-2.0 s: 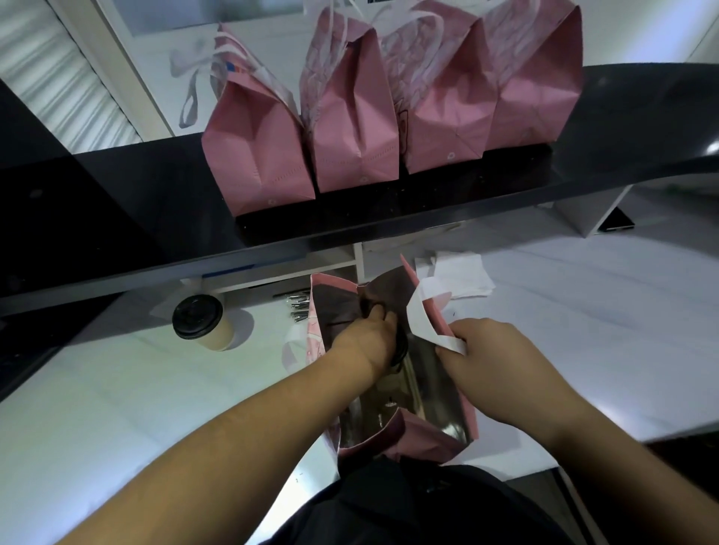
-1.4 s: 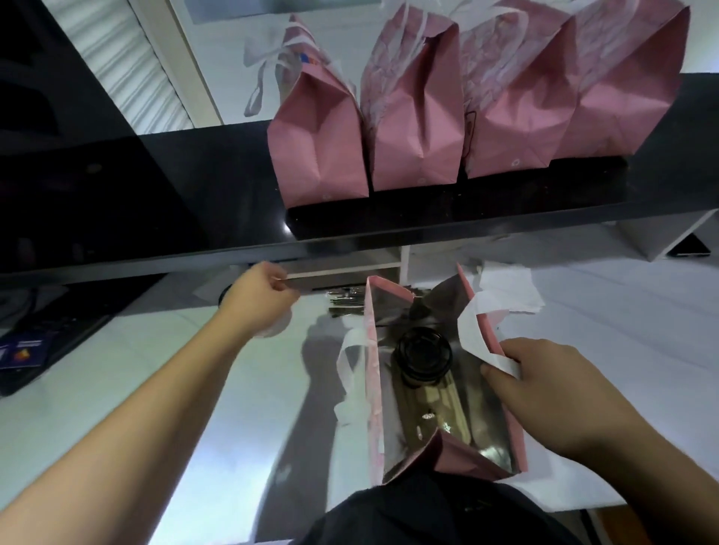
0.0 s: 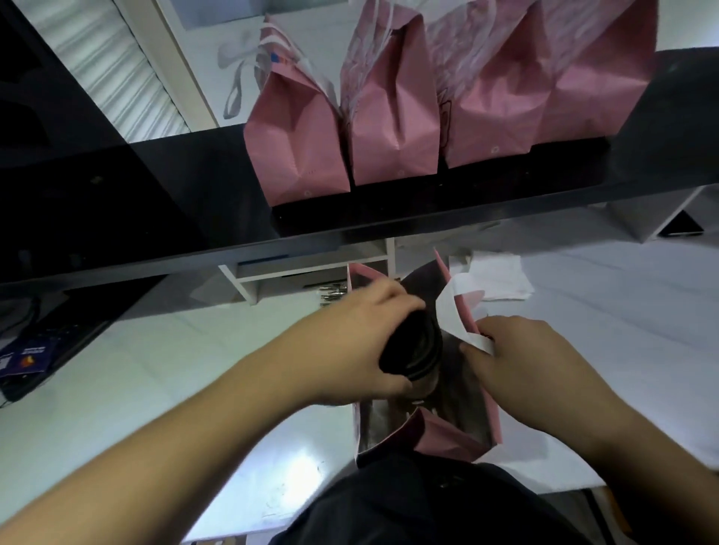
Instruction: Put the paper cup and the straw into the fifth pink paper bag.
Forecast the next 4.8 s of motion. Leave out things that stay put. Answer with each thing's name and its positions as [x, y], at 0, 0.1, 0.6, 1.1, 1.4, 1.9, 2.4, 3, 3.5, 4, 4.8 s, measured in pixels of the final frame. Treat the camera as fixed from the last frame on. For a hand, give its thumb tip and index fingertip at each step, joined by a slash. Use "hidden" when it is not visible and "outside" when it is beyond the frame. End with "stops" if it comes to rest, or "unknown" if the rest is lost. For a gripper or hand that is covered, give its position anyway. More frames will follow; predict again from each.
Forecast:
pink bag with white handles: [427, 371] [425, 369] [422, 373] [423, 368] [437, 371] [449, 366] [437, 349] [442, 355] [443, 355] [448, 360] [450, 367]
paper cup with black lid: [411, 351] [425, 365] [444, 399] [437, 407] [452, 394] stops
wrapped black straw: hidden hidden hidden hidden hidden hidden [357, 304] [358, 327] [331, 306] [388, 344] [437, 371]
left hand: [415, 379]/[426, 298] [424, 390]/[433, 323] [426, 414]/[449, 359] [423, 428]/[446, 372] [458, 369]/[454, 352] [328, 310]/[331, 308] [333, 314]/[344, 305] [340, 335]/[340, 334] [308, 336]/[314, 330] [380, 342]/[393, 332] [412, 277]/[417, 260]
right hand: [468, 337]/[482, 366] [467, 334]/[484, 364] [473, 344]/[496, 364] [476, 343]/[495, 358] [497, 336]/[508, 349] [518, 329]/[510, 336] [488, 338]/[489, 329] [497, 344]/[491, 328] [494, 336]/[492, 337] [495, 331]/[513, 354] [505, 329]/[528, 349]

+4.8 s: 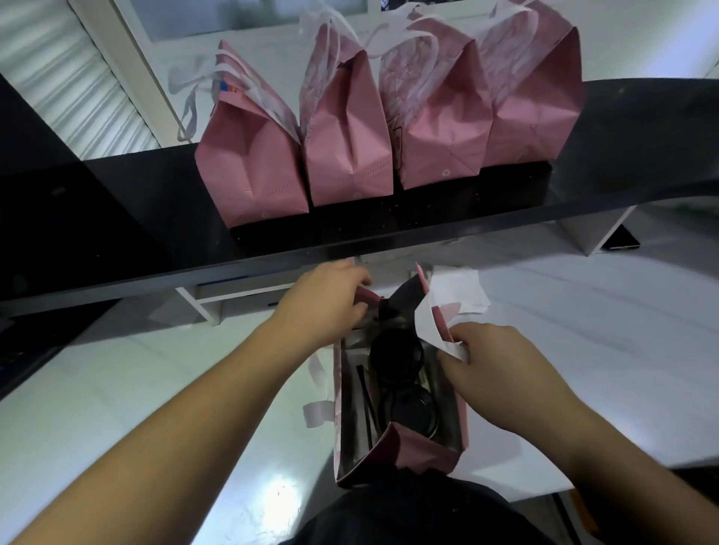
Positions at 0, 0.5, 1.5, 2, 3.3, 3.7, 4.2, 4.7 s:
pink bag with white handles: [399, 388] [404, 362] [414, 361] [412, 349] [412, 344] [411, 348] [410, 351] [399, 357]
white paper napkin: [460, 289] [460, 289] [460, 289] [460, 289] [454, 278] [452, 276] [489, 246] [392, 337]
left hand: [364, 298]/[370, 282] [333, 316]/[316, 332] [326, 306]/[338, 294] [324, 303]/[336, 294] [325, 299]/[334, 294] [323, 305]/[334, 298] [324, 298]/[337, 292] [330, 285]/[342, 291]
right hand: [448, 349]/[468, 369] [453, 284]/[443, 291] [457, 270]/[436, 257] [449, 299]/[449, 282] [453, 300]/[455, 296] [458, 282]/[462, 291] [516, 259]/[504, 265] [414, 345]/[412, 348]

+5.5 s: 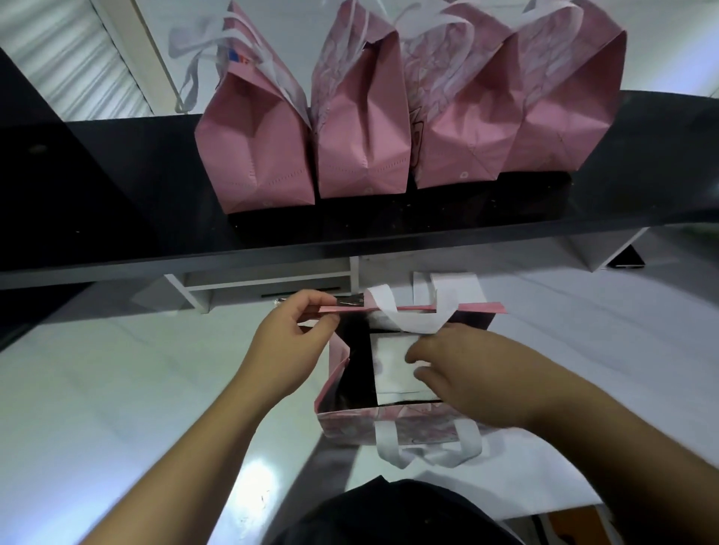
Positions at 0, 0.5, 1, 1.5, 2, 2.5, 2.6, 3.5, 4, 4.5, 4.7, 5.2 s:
pink bag with white handles: [402, 380] [418, 383] [413, 390] [413, 389] [412, 390] [413, 392] [413, 393] [416, 398] [418, 398] [420, 401] [416, 400] [504, 412]
white paper napkin: [402, 366] [434, 364] [434, 364] hidden hidden hidden hidden hidden hidden hidden hidden hidden
left hand: [330, 309]/[336, 301] [341, 412]/[347, 352] [343, 382]/[331, 331] [341, 359]/[348, 344] [346, 375]/[360, 367] [340, 361]/[368, 351] [344, 357]/[378, 346] [415, 352]/[410, 344] [352, 355]/[355, 348] [347, 353]/[355, 344] [353, 345]/[359, 337] [449, 325]/[456, 316]
right hand: [413, 360]/[403, 356] [489, 413]/[477, 361] [478, 366]/[468, 369] [479, 366]/[478, 336] [481, 371]/[480, 360] [463, 360]/[455, 349] [458, 357]/[444, 342] [441, 360]/[443, 358] [492, 366]/[488, 366] [483, 394]/[477, 350] [465, 387]/[457, 356] [591, 364]/[600, 398]

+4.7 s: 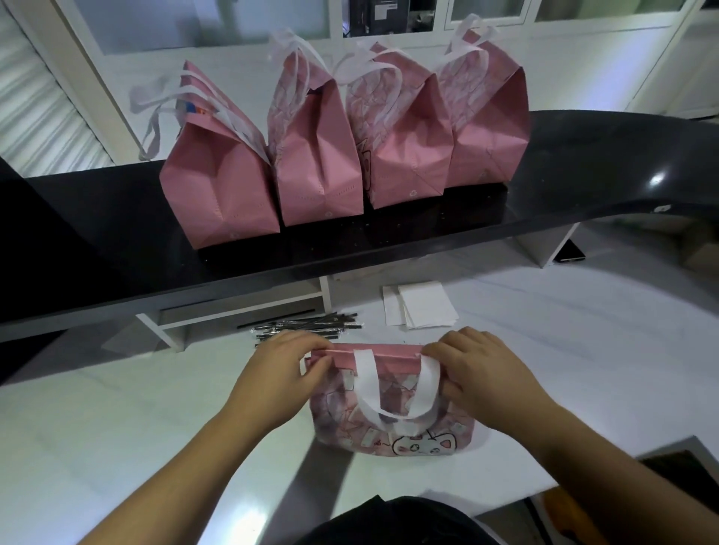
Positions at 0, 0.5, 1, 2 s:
pink bag with white handles: [391, 401] [466, 395] [632, 234] [588, 83]
left hand: [327, 357]/[332, 349] [410, 324]/[414, 315] [590, 277]/[597, 235] [603, 128]/[575, 95]
right hand: [434, 382]/[424, 354] [533, 342]/[544, 370] outside [609, 44]/[609, 55]

